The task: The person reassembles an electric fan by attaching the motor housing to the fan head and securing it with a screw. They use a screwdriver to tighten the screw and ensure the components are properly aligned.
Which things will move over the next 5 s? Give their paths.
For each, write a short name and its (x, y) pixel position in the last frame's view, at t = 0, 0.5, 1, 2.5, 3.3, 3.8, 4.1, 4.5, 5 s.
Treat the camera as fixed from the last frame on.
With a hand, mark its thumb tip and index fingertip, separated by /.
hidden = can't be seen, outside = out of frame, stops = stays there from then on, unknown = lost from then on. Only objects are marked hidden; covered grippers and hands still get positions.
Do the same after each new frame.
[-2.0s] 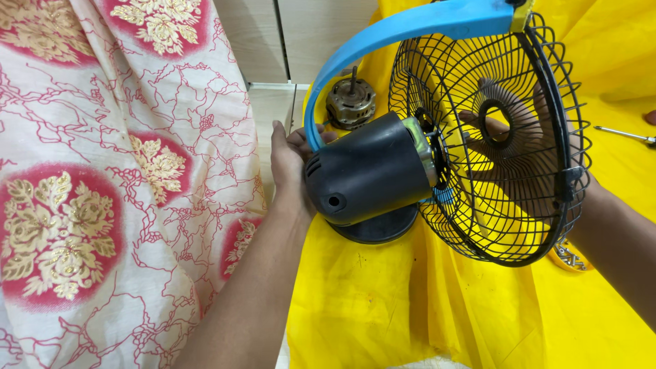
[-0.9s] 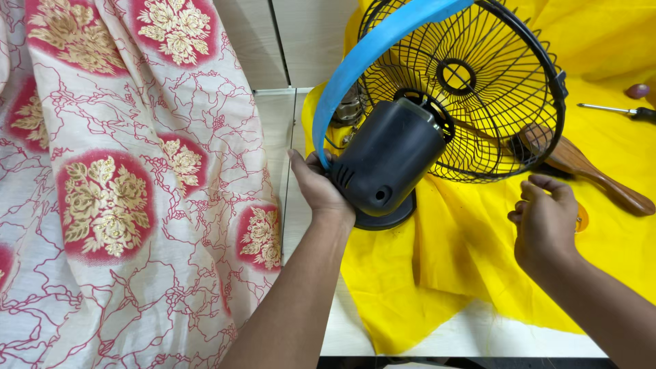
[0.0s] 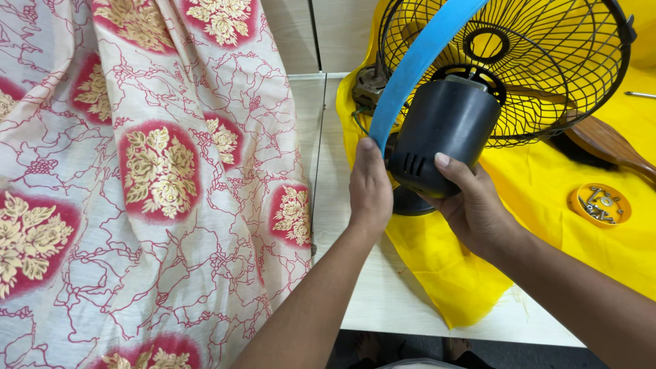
black table fan with blue frame and yellow blades: (466, 90) (469, 89) (470, 86) (477, 81) (482, 81) (495, 76) stops
left hand: (367, 137)/(383, 135) (426, 185)/(395, 149) (435, 185)/(398, 149) (396, 122)/(396, 126) (430, 81)/(378, 40) (437, 73)/(385, 52) (438, 71)/(387, 48) (439, 71)/(390, 55) (426, 93)/(401, 78)
right hand: (444, 157)/(428, 147) (456, 154)/(437, 144) (465, 145)/(442, 145) (487, 131)/(460, 133) (510, 126)/(478, 125) (518, 124)/(489, 122) (514, 122)/(488, 123) (515, 122)/(490, 126) (513, 118)/(484, 124)

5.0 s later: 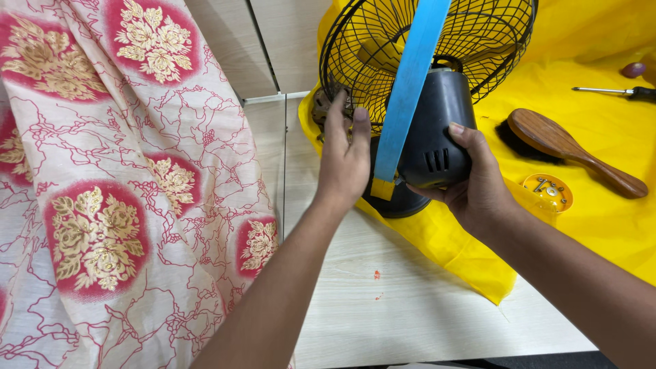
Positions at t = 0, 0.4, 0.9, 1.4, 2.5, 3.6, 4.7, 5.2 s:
black table fan with blue frame and yellow blades: (430, 82) (432, 79) (436, 76) (436, 78) (428, 82) (430, 72) (426, 74) (432, 69)
left hand: (364, 111)/(342, 94) (440, 205)/(384, 153) (420, 186)/(383, 168) (436, 200)/(385, 172) (431, 189)/(379, 165) (404, 169)/(372, 171) (397, 173)/(338, 137) (381, 182)/(327, 145)
right hand: (457, 128)/(433, 133) (453, 129)/(424, 137) (456, 130)/(434, 137) (458, 129)/(434, 133) (462, 121)/(426, 128) (461, 108)/(426, 107) (414, 119)/(377, 127) (398, 133)/(391, 111)

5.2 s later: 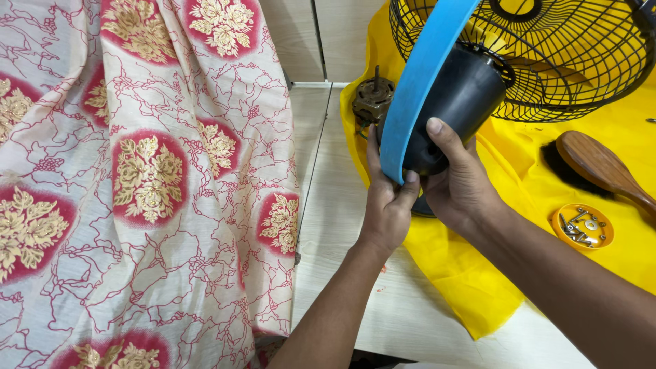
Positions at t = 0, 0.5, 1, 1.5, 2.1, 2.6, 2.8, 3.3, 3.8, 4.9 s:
black table fan with blue frame and yellow blades: (482, 72) (482, 99) (488, 124) (483, 124) (445, 105) (446, 103) (438, 104) (426, 102) (416, 102) (440, 88)
left hand: (414, 174)/(369, 134) (419, 192)/(377, 138) (412, 182)/(390, 146) (398, 175)/(385, 151) (364, 155)/(374, 147) (355, 150)/(376, 143) (341, 146)/(374, 141) (334, 146)/(376, 134) (331, 147)/(375, 132) (346, 130)/(386, 116)
right hand: (435, 127)/(436, 109) (429, 145)/(425, 138) (421, 165)/(423, 154) (476, 210)/(469, 201) (534, 147)/(507, 142) (548, 137)/(520, 135) (550, 139)/(529, 132) (549, 139)/(533, 131) (557, 133)/(529, 124) (576, 127)/(563, 122)

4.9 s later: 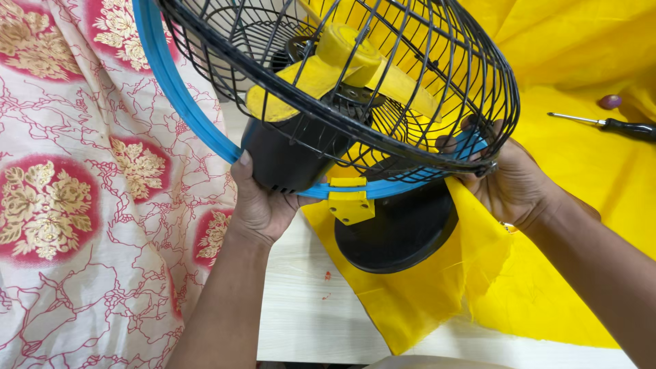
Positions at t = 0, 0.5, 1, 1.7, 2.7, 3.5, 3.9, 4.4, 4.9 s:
black table fan with blue frame and yellow blades: (343, 103) (339, 105) (337, 106) (376, 110) (400, 133) (401, 151) (404, 150) (406, 148) (399, 146)
left hand: (240, 154)/(296, 133) (236, 155)/(294, 129) (231, 155)/(291, 129) (263, 141)/(302, 121) (285, 152)/(306, 130) (301, 176)/(313, 152) (307, 175)/(317, 155) (309, 174)/(317, 160) (306, 172)/(312, 158)
right hand: (475, 137)/(465, 132) (503, 135)/(476, 136) (489, 138)/(472, 143) (472, 150)/(459, 153) (451, 170)/(442, 172) (436, 198)/(424, 196) (435, 204)/(416, 193) (431, 196)/(423, 197) (438, 193)/(429, 188)

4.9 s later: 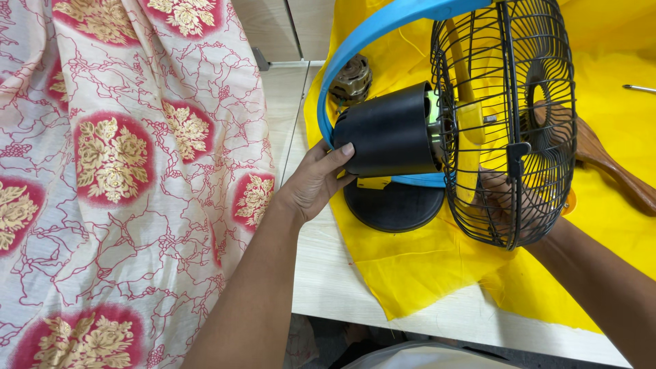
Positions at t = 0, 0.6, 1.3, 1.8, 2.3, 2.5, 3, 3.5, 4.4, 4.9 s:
left hand: (350, 145)/(354, 131) (352, 144)/(349, 130) (353, 145)/(349, 132) (345, 139)/(351, 130) (337, 134)/(344, 130) (328, 136)/(337, 135) (377, 179)/(311, 132) (391, 191)/(304, 119) (386, 183)/(325, 137) (387, 185)/(328, 139)
right hand: (478, 175)/(469, 170) (469, 175)/(457, 171) (464, 173)/(454, 157) (470, 165)/(453, 166) (473, 159)/(458, 174) (475, 157)/(454, 165) (452, 164)/(448, 154) (446, 181)/(442, 163) (449, 181)/(443, 164) (455, 186)/(448, 175)

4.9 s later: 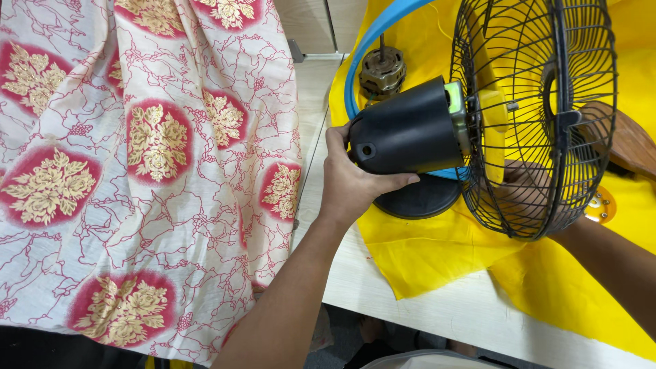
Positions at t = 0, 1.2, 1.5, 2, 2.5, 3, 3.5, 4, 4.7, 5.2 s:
black table fan with blue frame and yellow blades: (477, 116) (475, 109) (477, 109) (474, 108) (472, 114) (468, 113) (465, 110) (464, 111) (452, 106) (442, 108)
left hand: (417, 177)/(359, 128) (417, 173)/(342, 104) (417, 174)/(340, 104) (416, 173)/(339, 106) (412, 174)/(342, 106) (412, 176)/(341, 104) (411, 175)/(338, 103) (414, 177)/(337, 107) (419, 179)/(351, 124) (395, 181)/(337, 144)
right hand: (488, 184)/(481, 173) (494, 165)/(485, 154) (499, 159)/(490, 146) (490, 160)/(483, 149) (490, 149)/(482, 138) (488, 150)/(481, 137) (474, 158)/(469, 162) (475, 163)/(470, 167) (500, 156)/(482, 155) (519, 164)/(499, 155)

